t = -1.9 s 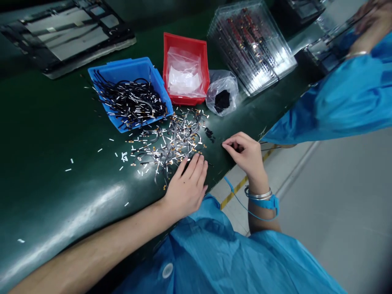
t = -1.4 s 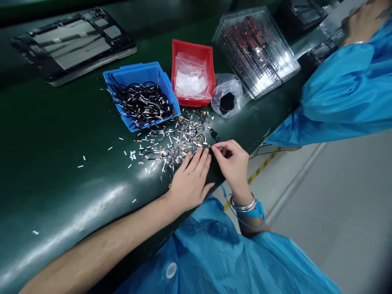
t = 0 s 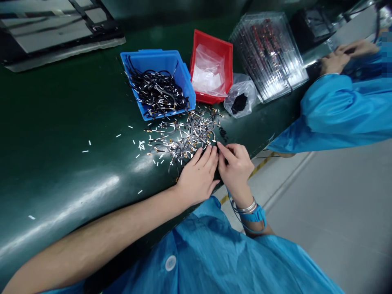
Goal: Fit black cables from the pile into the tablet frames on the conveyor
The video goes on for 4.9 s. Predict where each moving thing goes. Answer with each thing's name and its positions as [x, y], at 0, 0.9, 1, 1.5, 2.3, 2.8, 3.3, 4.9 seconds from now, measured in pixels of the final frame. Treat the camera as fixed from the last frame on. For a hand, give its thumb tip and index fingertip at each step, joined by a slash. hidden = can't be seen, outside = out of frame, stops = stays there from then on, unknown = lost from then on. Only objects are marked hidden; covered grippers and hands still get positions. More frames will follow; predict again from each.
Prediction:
thin black flex cable: [216, 146] [215, 146] [215, 145] [232, 132] [109, 122] [117, 113] [111, 133] [137, 107]
left hand: [219, 180]/[218, 153] [218, 179]/[216, 154] [218, 179]/[216, 154] [216, 173]/[215, 163] [118, 126]/[137, 135] [109, 125]/[122, 106] [115, 141]/[125, 96] unknown
right hand: [222, 150]/[213, 144] [218, 143]/[216, 144] [217, 144]/[216, 145] [246, 121]/[238, 118] [102, 105]/[94, 109] [130, 90]/[117, 86] [107, 133]/[107, 142] [153, 114]/[129, 100]

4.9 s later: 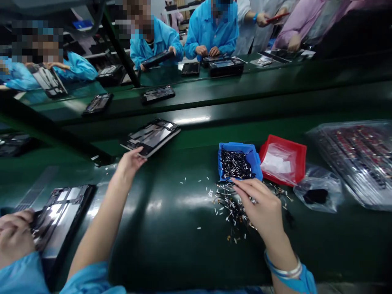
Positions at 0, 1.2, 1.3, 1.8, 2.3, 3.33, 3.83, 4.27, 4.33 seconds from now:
black tablet frame: hidden [182, 213] [182, 213] [181, 211] [180, 212] [171, 148] [167, 126] [164, 129] [164, 129]
thin black flex cable: [229, 180] [155, 212] [155, 211] [156, 216] [160, 212] hidden hidden hidden hidden
right hand: [236, 186]/[228, 178] [156, 215]/[155, 210] [156, 215]/[155, 210] [161, 227]/[159, 221] [165, 214]/[161, 207] [201, 224]/[199, 205] [287, 238]/[279, 235] [304, 234]/[297, 232] [308, 235]/[302, 233]

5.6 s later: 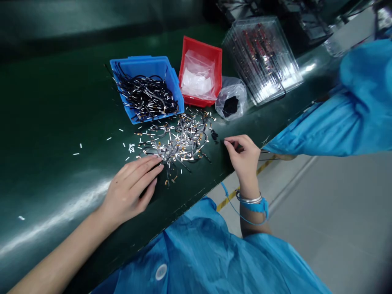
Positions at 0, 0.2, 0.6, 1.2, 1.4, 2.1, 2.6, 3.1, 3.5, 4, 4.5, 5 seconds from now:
thin black flex cable: hidden hidden hidden [198, 157] [197, 157] [199, 157] [199, 157] [203, 158] [202, 154] [182, 138] [125, 134] [108, 112]
left hand: [155, 179]/[167, 168] [158, 182]/[172, 171] [187, 193]/[196, 177] [197, 191]/[199, 168] [197, 191]/[199, 168] [197, 192]/[199, 169] [190, 184]/[198, 168] [201, 159]/[203, 163] [196, 159]/[202, 160] [186, 144]/[186, 146] [135, 140]/[143, 139] [103, 121]/[112, 106]
right hand: [227, 141]/[224, 142] [224, 141]/[222, 142] [224, 141]/[221, 144] [201, 155]/[198, 157] [199, 155]/[196, 157] [204, 158]/[199, 155] [205, 155]/[203, 158] [204, 158]/[205, 154] [208, 147]/[209, 149] [185, 137]/[183, 143] [126, 131]/[123, 139] [155, 84]/[145, 79]

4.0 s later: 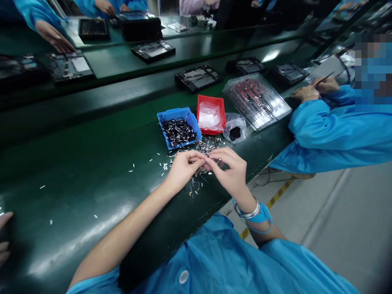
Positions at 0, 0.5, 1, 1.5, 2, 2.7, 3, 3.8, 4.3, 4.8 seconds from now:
black tablet frame: [198, 78] [198, 78] [198, 78] [198, 78] [198, 78] [198, 78] [180, 77] [98, 197] [129, 222] [131, 216]
thin black flex cable: [206, 157] [177, 155] [164, 143] [167, 153] [195, 122] [191, 145] [194, 145] [195, 139] [119, 217] [116, 211]
left hand: [208, 160]/[208, 162] [181, 158]/[184, 158] [163, 148]/[165, 140] [168, 155]/[171, 134] [165, 151]/[164, 128] [155, 86]/[152, 89] [160, 85]/[157, 90] [99, 233]/[90, 236] outside [98, 263]/[115, 230]
right hand: [208, 156]/[207, 160] [180, 153]/[176, 157] [186, 126]/[180, 123] [167, 152]/[164, 156] [197, 121]/[194, 118] [196, 144]/[190, 145] [201, 147]/[194, 147] [195, 144]/[195, 135] [118, 220]/[118, 214] [119, 214]/[115, 212]

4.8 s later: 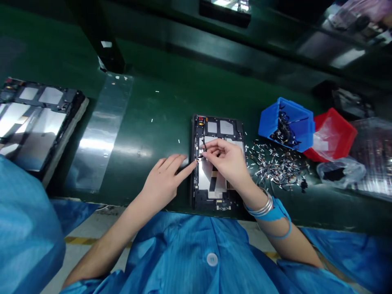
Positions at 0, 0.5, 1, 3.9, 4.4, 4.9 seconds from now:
black tablet frame: [217, 163] [218, 160] [221, 159] [305, 51] stops
thin black flex cable: hidden hidden hidden [305, 185] [279, 170] [254, 157]
left hand: [171, 173]/[194, 162] [178, 172]/[196, 161] [178, 171]/[198, 161] [248, 102]/[253, 89] [267, 175]/[262, 180] [273, 165]/[267, 169]
right hand: [203, 153]/[201, 149] [208, 149]/[205, 146] [209, 149]/[206, 147] [316, 185]/[306, 187] [295, 176]/[282, 178] [320, 194]/[313, 192]

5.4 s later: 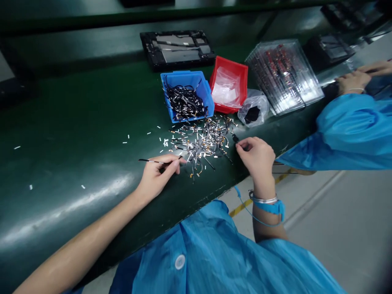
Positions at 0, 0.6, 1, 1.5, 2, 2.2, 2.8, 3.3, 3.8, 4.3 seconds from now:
thin black flex cable: [160, 162] [162, 163] [162, 167] [161, 164] [163, 164] [161, 163] [161, 164] [152, 157] [156, 160] [156, 164]
left hand: [180, 160]/[180, 173] [171, 172]/[162, 182] [166, 177]/[163, 183] [165, 171]/[165, 179] [170, 171]/[168, 181] [168, 170]/[168, 180] [167, 171]/[169, 178] [170, 165]/[173, 174] [172, 165]/[175, 175] [173, 165]/[174, 177]
right hand: [238, 145]/[238, 147] [220, 143]/[219, 146] [171, 178]/[166, 183] [173, 174]/[166, 177] [178, 170]/[173, 173] [176, 170]/[169, 174] [175, 172]/[166, 175] [180, 169]/[171, 173] [180, 167]/[181, 162] [178, 169]/[176, 168]

